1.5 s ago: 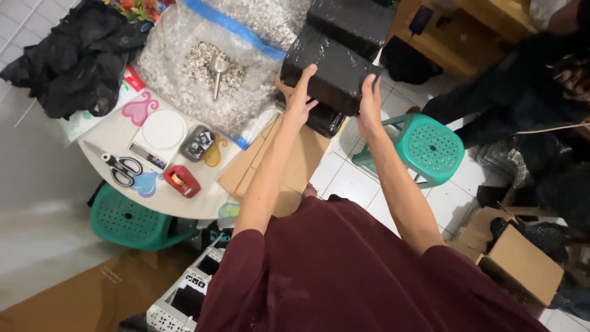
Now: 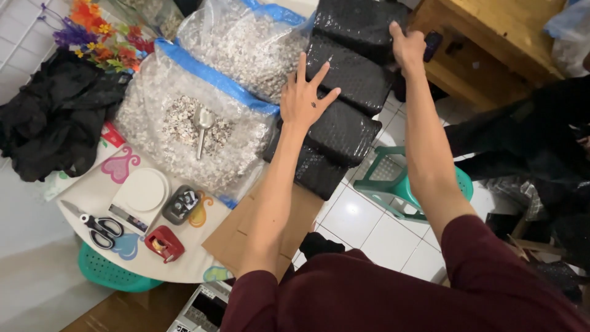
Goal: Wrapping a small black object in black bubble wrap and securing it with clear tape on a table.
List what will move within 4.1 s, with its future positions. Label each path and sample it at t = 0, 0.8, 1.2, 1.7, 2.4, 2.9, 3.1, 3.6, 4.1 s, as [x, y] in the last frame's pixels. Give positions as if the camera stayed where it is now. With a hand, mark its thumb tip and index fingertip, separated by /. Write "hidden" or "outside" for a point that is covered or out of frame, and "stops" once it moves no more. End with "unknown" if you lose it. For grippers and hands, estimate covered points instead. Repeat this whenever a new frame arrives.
left hand: [338, 87]/[327, 64] [246, 125]/[238, 110] [113, 196]/[103, 189] [126, 207]/[121, 200] [230, 239]/[219, 215] [205, 256]/[214, 220] [149, 218]/[149, 206] [53, 161]/[57, 155] [100, 159]/[100, 152]
right hand: [394, 24]/[401, 43] [400, 134]/[407, 133] [269, 233]/[305, 229] [243, 242]/[281, 230] [257, 227]/[285, 233] [272, 226]/[291, 230] [274, 228]/[290, 232] [249, 224]/[272, 230] [261, 214]/[280, 228]

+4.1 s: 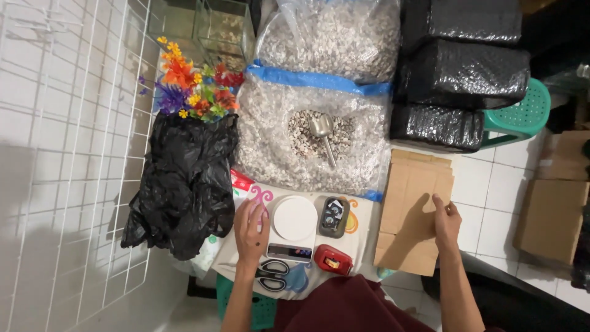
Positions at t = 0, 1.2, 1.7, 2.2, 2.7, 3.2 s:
black and white scissors: [267, 274] [267, 274] [267, 274] [267, 274] [262, 273] [280, 283]
left hand: [265, 211]/[263, 205] [246, 216]/[246, 206] [229, 253]/[230, 248] [213, 272]/[216, 258] [211, 269]/[216, 258] [207, 269]/[213, 274]
right hand: [435, 196]/[448, 203] [437, 213]/[438, 211] [414, 218]/[428, 208] [254, 272]/[256, 264] [240, 279]/[243, 271] [266, 290]/[274, 284]

